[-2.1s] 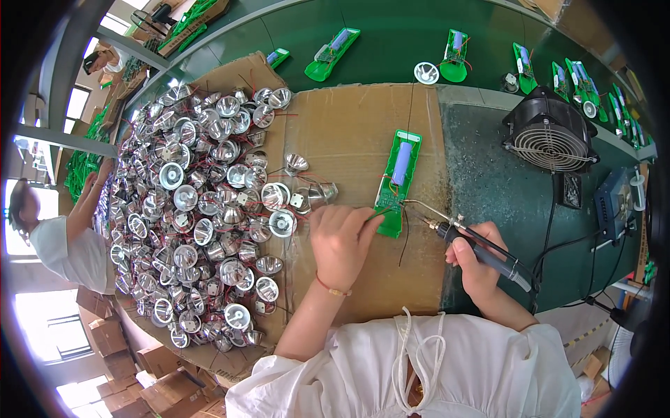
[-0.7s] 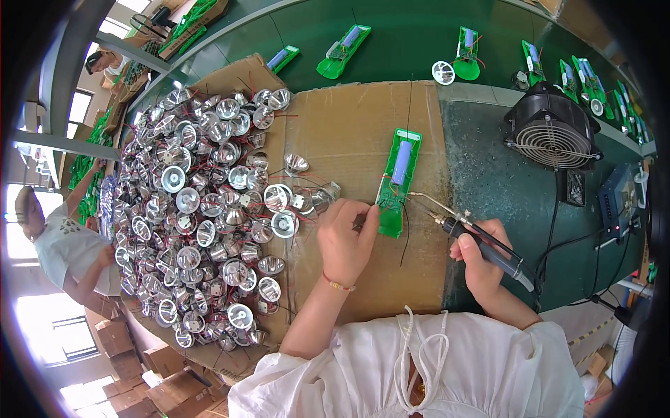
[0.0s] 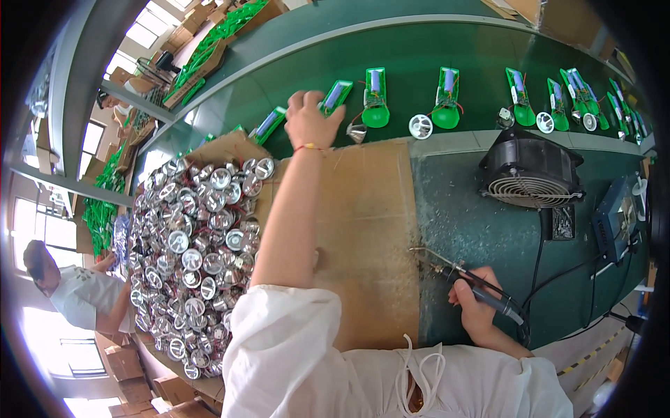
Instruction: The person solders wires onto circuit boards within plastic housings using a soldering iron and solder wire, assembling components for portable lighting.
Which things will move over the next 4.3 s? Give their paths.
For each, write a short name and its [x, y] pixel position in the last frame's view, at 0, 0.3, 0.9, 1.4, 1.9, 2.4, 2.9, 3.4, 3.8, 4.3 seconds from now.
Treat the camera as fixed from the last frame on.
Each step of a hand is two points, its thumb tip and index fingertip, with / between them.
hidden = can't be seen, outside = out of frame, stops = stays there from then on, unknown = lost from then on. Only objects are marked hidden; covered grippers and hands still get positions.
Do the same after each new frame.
soldering iron with solder feeder: [479, 292] [482, 288] [476, 297] [470, 306] [471, 313] [465, 315] [448, 322] stops
green housing with battery: [331, 102] [338, 162] [365, 258] [365, 258] [368, 258] [366, 268] stops
silver reflector cup with wires: hidden hidden [304, 257] [333, 314] stops
left hand: [337, 113]/[321, 101] [344, 188]/[332, 173] [310, 256]/[290, 251] [335, 327]/[311, 303] [364, 297]/[356, 291] [328, 307]/[323, 303] [360, 298]/[356, 302] stops
right hand: [456, 281]/[463, 277] [459, 275]/[464, 273] [456, 286]/[461, 281] [449, 295]/[457, 290] [450, 304]/[457, 299] [443, 307]/[450, 301] [421, 315]/[431, 309] [419, 315]/[429, 309] [418, 316]/[427, 309] [424, 314]/[432, 308]

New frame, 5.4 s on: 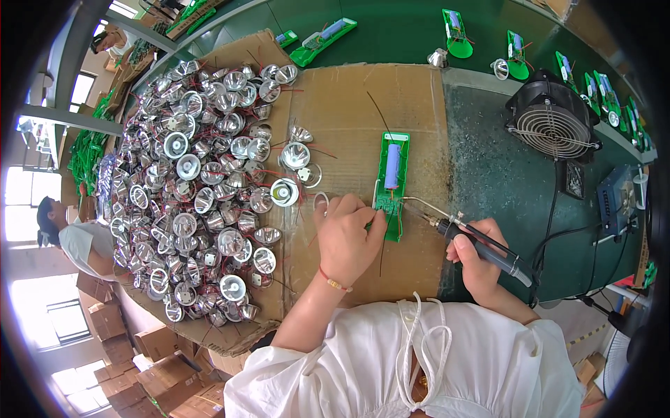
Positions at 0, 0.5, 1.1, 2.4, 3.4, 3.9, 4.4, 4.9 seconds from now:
soldering iron with solder feeder: [479, 247] [500, 240] [497, 235] [505, 229] [496, 224] [476, 242] [494, 225] [489, 223]
green housing with battery: [322, 41] [322, 41] [333, 35] [373, 272] [427, 237] [434, 272] [414, 245] [402, 242]
left hand: [379, 212]/[372, 220] [329, 195]/[321, 188] [395, 45]/[376, 34] [351, 318]/[348, 257] [423, 252]/[415, 216] [424, 278]/[419, 254] [425, 254]/[403, 217] [381, 172]/[382, 149]
right hand: [457, 236]/[463, 231] [481, 225]/[486, 223] [480, 221]/[485, 220] [487, 210]/[489, 210] [481, 220]/[495, 200] [463, 233]/[449, 219] [473, 220]/[490, 193] [476, 219]/[486, 199]

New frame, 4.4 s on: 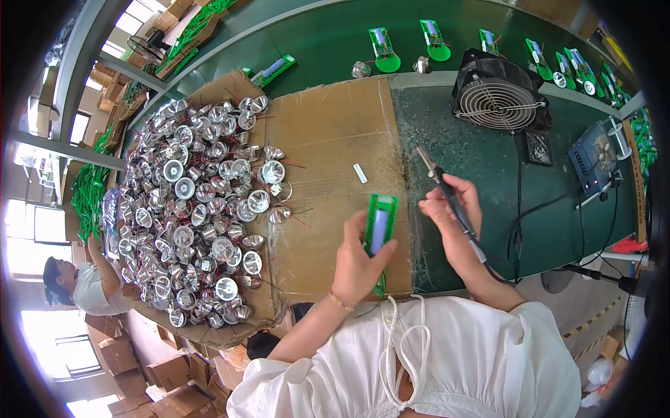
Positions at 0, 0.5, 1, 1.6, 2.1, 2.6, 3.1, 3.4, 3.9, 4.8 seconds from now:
soldering iron with solder feeder: [452, 204] [449, 204] [447, 202] [451, 205] [455, 206] [455, 203] [465, 207] [461, 235] [451, 242] [444, 240]
green housing with battery: [379, 234] [366, 197] stops
silver reflector cup with wires: [278, 214] [278, 214] [278, 214] [278, 214] [278, 214] [278, 214] hidden hidden hidden [342, 234]
small white LED strip: [360, 173] [360, 173] [360, 180] [371, 190] [375, 193] [361, 153] stops
left hand: [393, 242]/[367, 211] [344, 175]/[342, 156] [348, 185]/[350, 180] [355, 194]/[357, 187] [366, 190]/[365, 187] [358, 218]/[341, 188] [328, 218]/[318, 201] [299, 208]/[298, 207] [307, 207]/[305, 208] [355, 223]/[349, 227]
right hand: [429, 201]/[444, 176] [435, 202]/[444, 183] [436, 204]/[442, 186] [439, 202]/[442, 186] [443, 201]/[445, 186] [445, 201]/[446, 185] [455, 204]/[459, 188] [439, 231]/[446, 216] [429, 242]/[434, 228] [419, 236]/[425, 231]

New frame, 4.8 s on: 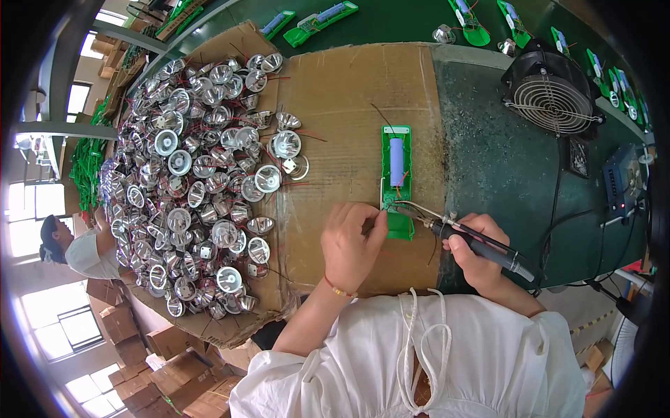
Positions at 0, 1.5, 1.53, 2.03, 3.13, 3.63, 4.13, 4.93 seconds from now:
soldering iron with solder feeder: [479, 245] [490, 251] [492, 251] [508, 241] [508, 219] [512, 216] [512, 223] [482, 236]
green housing with battery: [320, 22] [320, 22] [320, 22] [320, 22] [365, 61] [392, 166] stops
silver reflector cup with wires: [367, 226] [372, 233] [372, 233] [443, 33] stops
left hand: [381, 212]/[375, 217] [388, 222]/[382, 221] [388, 222]/[383, 221] [378, 221]/[376, 214] [368, 100]/[349, 67] [315, 193]/[314, 183] [288, 204]/[288, 190] [380, 203]/[375, 209]
right hand: [453, 236]/[459, 231] [466, 243]/[471, 237] [469, 241]/[473, 236] [489, 226]/[493, 220] [489, 202]/[492, 201] [496, 199]/[498, 198] [499, 207]/[501, 203] [459, 226]/[466, 222]

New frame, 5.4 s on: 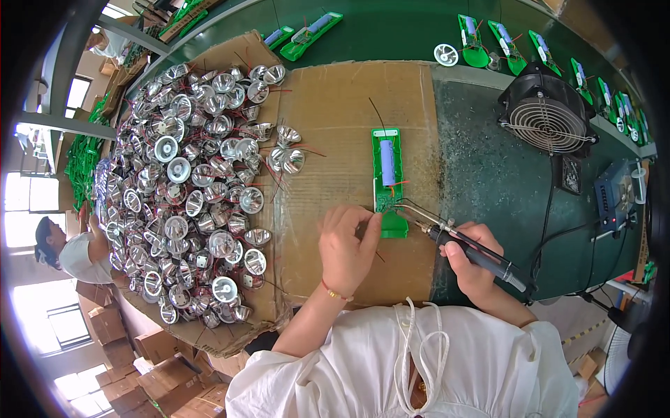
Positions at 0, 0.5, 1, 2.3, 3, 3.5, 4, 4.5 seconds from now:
soldering iron with solder feeder: [473, 254] [478, 251] [470, 244] [504, 236] [492, 236] [500, 232] stops
green housing with battery: [388, 183] [388, 183] [388, 183] [426, 110] [475, 5] stops
green housing with battery: [311, 34] [311, 34] [311, 34] [311, 34] [348, 39] [385, 71] [364, 75] [383, 202]
silver reflector cup with wires: hidden [362, 227] [363, 227] hidden [444, 23] stops
left hand: [376, 215]/[369, 220] [377, 214]/[370, 220] [378, 213]/[372, 221] [377, 146]/[366, 153] [342, 69]/[329, 52] [361, 104]/[337, 87] [367, 56]/[354, 59] [381, 177]/[353, 152]
right hand: [449, 242]/[456, 238] [456, 239]/[461, 233] [446, 233]/[451, 228] [484, 218]/[486, 215] [473, 219]/[477, 218] [479, 209]/[482, 209] [471, 218]/[476, 217] [475, 214]/[478, 213]

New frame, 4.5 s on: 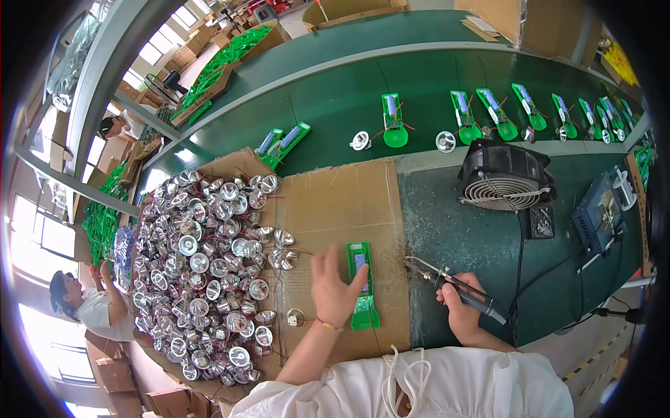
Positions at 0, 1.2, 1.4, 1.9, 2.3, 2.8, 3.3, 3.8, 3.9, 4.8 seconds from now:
soldering iron with solder feeder: [469, 297] [467, 297] [470, 294] [472, 295] [469, 296] [470, 296] [470, 296] [473, 290] [473, 289] [485, 311]
small white LED strip: hidden [332, 237] [342, 248] [358, 246] [366, 246] [365, 244] [378, 248] hidden hidden hidden
left hand: [362, 265]/[337, 247] [324, 235]/[324, 232] [333, 251]/[332, 247] [349, 249]/[347, 247] [355, 246]/[353, 242] [354, 241]/[358, 236] [359, 235]/[356, 221] [376, 274]/[364, 244] [376, 278]/[360, 253] [379, 277]/[358, 257]
right hand: [446, 284]/[450, 283] [445, 285]/[449, 284] [445, 281]/[447, 280] [446, 282]/[450, 281] [445, 282]/[449, 280] [446, 286]/[449, 284] [445, 283]/[448, 282] [451, 277]/[453, 277] [450, 276]/[453, 276] [465, 296]/[466, 295]

